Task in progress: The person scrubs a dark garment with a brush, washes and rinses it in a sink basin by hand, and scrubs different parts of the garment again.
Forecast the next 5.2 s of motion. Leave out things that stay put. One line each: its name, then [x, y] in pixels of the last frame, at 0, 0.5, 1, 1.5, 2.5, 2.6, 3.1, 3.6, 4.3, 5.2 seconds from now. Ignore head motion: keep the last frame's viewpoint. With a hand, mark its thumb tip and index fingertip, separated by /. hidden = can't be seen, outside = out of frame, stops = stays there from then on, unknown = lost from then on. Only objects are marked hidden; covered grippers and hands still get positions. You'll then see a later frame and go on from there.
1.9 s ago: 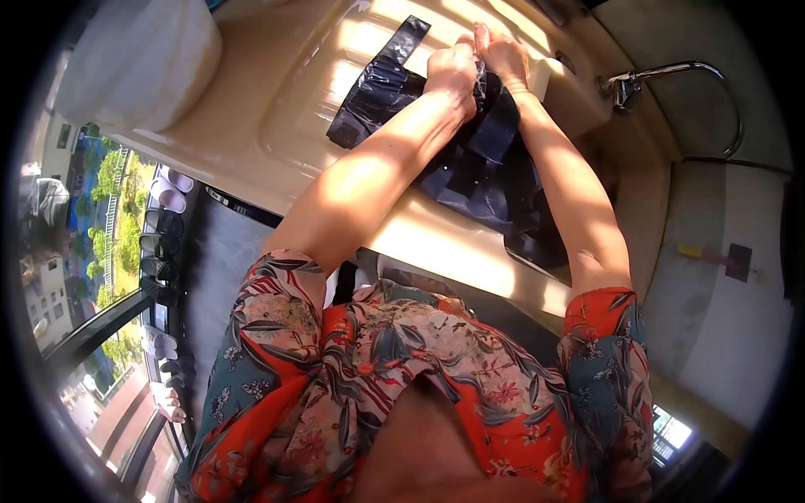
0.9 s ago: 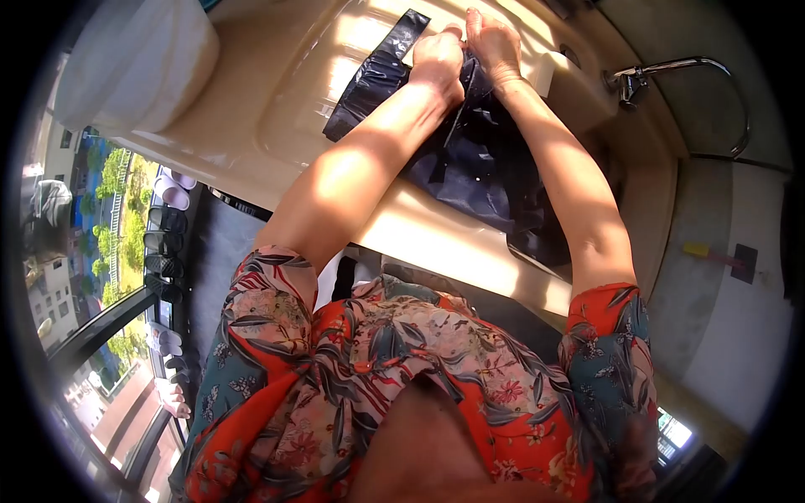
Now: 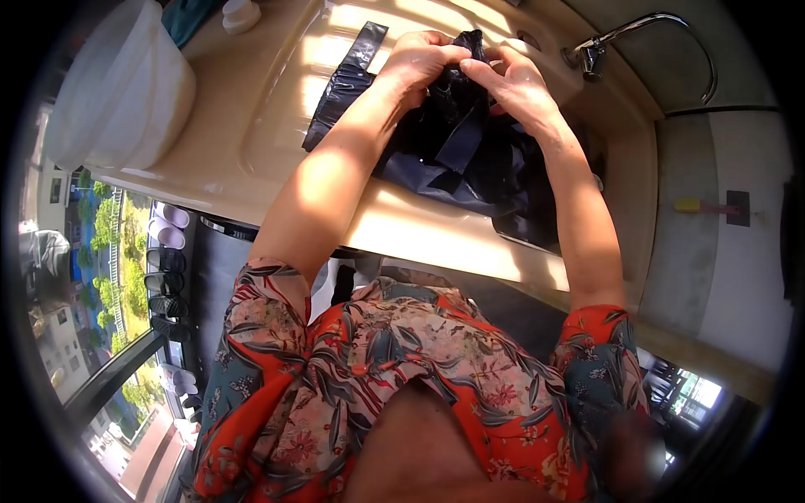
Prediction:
dark navy garment: [458, 141] [462, 136] [459, 153] [437, 162] [441, 161] [434, 167] [447, 138] [441, 145] [447, 159] [441, 150]
left hand: [466, 50]/[464, 54] [451, 42]/[460, 34] [434, 37]/[445, 49] [414, 44]/[426, 46] [407, 32]/[422, 39] [402, 40]/[420, 46] [439, 35]/[442, 36] [422, 29]/[431, 29] [443, 37]/[453, 41] [363, 25]/[365, 9]
right hand: [471, 69]/[483, 65] [512, 50]/[506, 46] [432, 33]/[438, 51] [409, 32]/[417, 52] [403, 30]/[411, 48] [384, 45]/[393, 56] [456, 52]/[451, 37] [462, 48]/[469, 30] [455, 58]/[458, 64] [560, 171]/[560, 162]

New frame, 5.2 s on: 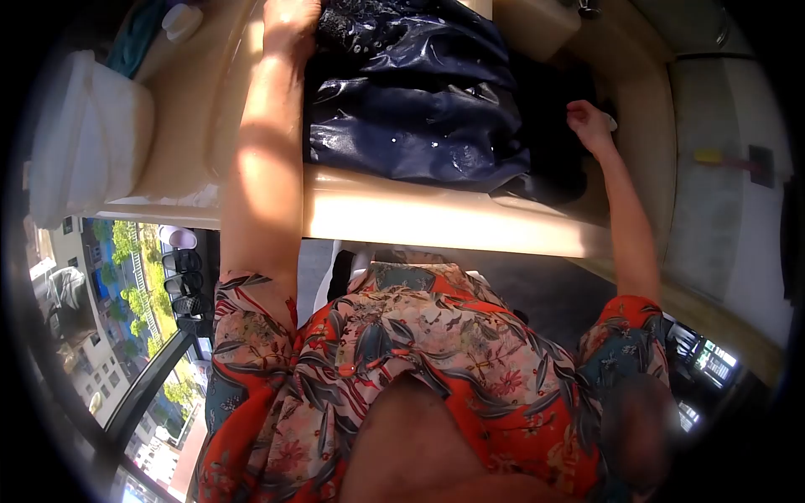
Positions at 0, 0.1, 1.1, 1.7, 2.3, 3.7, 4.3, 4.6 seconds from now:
dark navy garment: [428, 107] [418, 112] [430, 88] [398, 89] [412, 100] [324, 80] [280, 105] [261, 113]
white scrub brush with blue bristles: [610, 122] [610, 122] [581, 149] [202, 54] [142, 99] [194, 52] [98, 149] [73, 184]
left hand: outside [312, 1]/outside [313, 8]/outside [352, 164]/[372, 137] [358, 166]/[363, 143] [253, 138]/[242, 64] [234, 158]/[226, 78] [227, 166]/[224, 82]
right hand: [568, 117]/[568, 107] [569, 114]/[568, 103] [574, 150]/[576, 133] [331, 53]/[300, 21] [302, 64]/[281, 36] [368, 23]/outside [324, 70]/[358, 34] [283, 87]/[321, 61]

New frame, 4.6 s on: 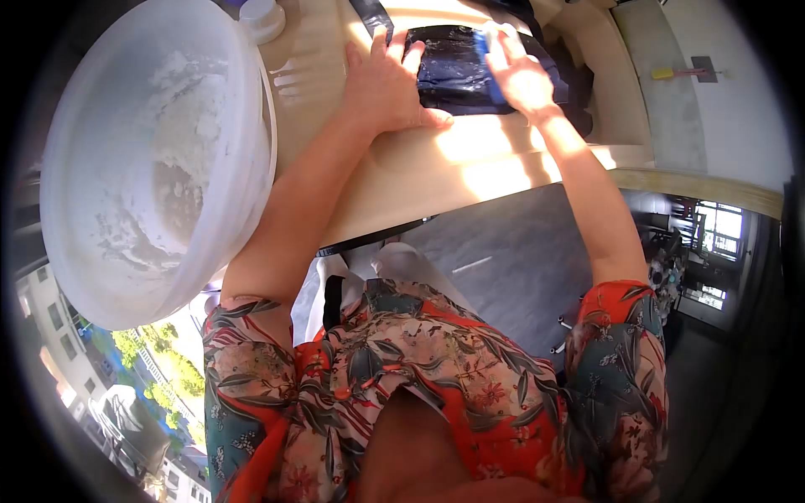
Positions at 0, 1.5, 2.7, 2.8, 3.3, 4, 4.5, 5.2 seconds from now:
dark navy garment: [468, 73] [480, 75] [460, 91] [484, 81] [494, 84] [535, 87] [483, 60] [524, 54]
white scrub brush with blue bristles: [493, 58] [504, 48] [469, 68] [524, 54] [564, 83] [576, 124] [513, 20] [460, 54]
left hand: [440, 119]/[414, 44] [420, 97]/[427, 89] [404, 95]/[408, 88] [405, 95]/[408, 89] [403, 98]/[408, 87] [441, 63]/[434, 59] [435, 54]/[415, 47] [394, 49]/[396, 42]
right hand: [490, 54]/[499, 39] [500, 50]/[508, 35] [463, 68]/[468, 43] [515, 50]/[520, 38] [563, 76]/[573, 65] [584, 128]/[563, 109] [504, 18]/outside [450, 43]/[452, 16]

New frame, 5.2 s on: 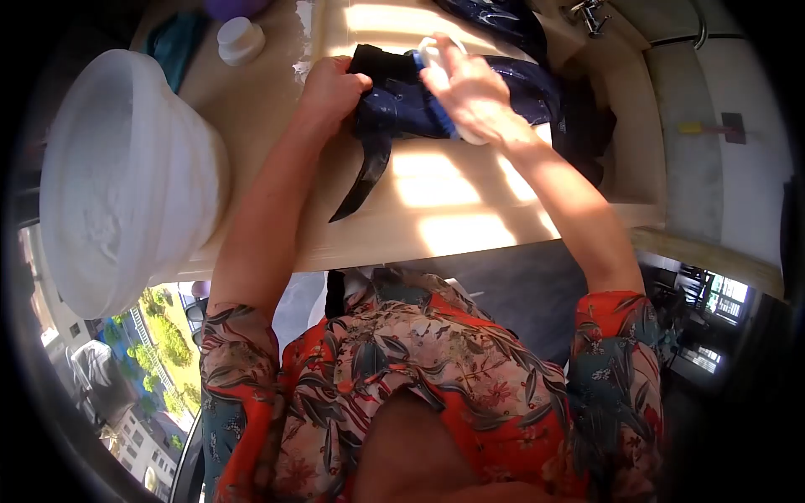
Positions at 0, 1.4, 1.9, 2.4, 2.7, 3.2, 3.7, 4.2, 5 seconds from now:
dark navy garment: [518, 93] [482, 97] [479, 130] [476, 119] [478, 124] [484, 115] [483, 123] [487, 112] [472, 121]
white scrub brush with blue bristles: [444, 88] [533, 93] [548, 134] [437, 7] [420, 47] outside [443, 60] [517, 41] [524, 121]
left hand: [370, 78]/[376, 69] [355, 83]/[361, 76] [451, 25]/[456, 18] [439, 112]/[442, 84] [440, 121]/[440, 93] [441, 114]/[444, 86] [436, 118]/[440, 92] [440, 112]/[445, 88] [428, 11]/[407, 3]
right hand: [431, 75]/[442, 43] [525, 78]/[534, 57] [536, 121]/[516, 86] [425, 1]/outside [418, 55]/[408, 29] outside [418, 30]/[415, 2] [490, 13]/outside [522, 127]/[521, 79]

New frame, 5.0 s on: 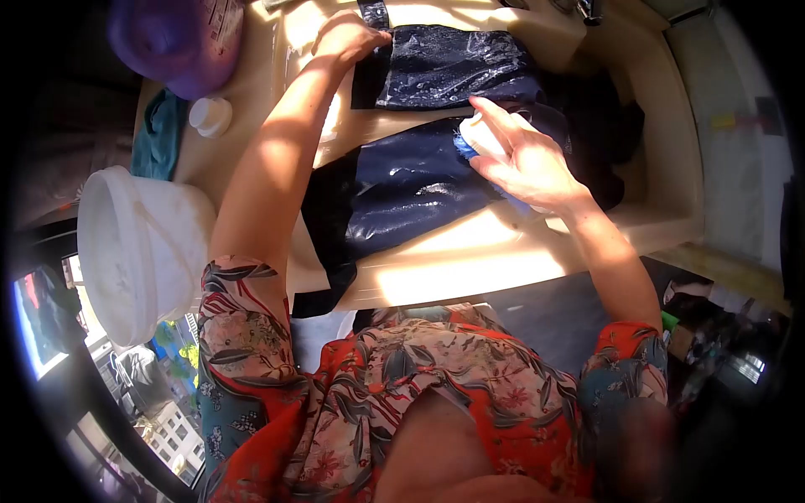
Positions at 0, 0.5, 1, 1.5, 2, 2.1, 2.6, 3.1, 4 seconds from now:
dark navy garment: [453, 151] [449, 160] [444, 173] [435, 165] [443, 153] [442, 158] [484, 158] [499, 140] [538, 161]
white scrub brush with blue bristles: [491, 153] [433, 126] [377, 105] [350, 63] [345, 40] [344, 36] [339, 15] stops

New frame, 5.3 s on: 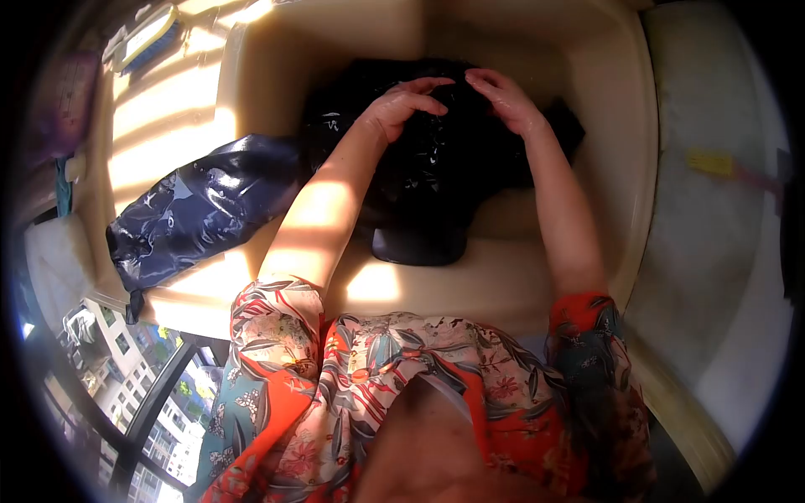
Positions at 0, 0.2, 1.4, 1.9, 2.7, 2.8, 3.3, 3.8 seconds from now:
dark navy garment: [409, 163] [414, 166] [417, 176] [390, 141] [424, 167] [425, 168] [418, 183] [420, 184]
left hand: [442, 107]/[455, 87] [438, 100]/[441, 85] [428, 85]/[442, 89] [503, 139]/[496, 138] [464, 58]/[464, 66] [442, 52]/[452, 67] [418, 84]/[435, 82] [426, 81]/[435, 82]
right hand: [468, 76]/[467, 79] [473, 74]/[469, 82] [432, 77]/[435, 92] [515, 103]/[519, 108] [512, 69]/[506, 69] [489, 58]/[489, 63] [415, 78]/[422, 85] [430, 66]/[438, 80]

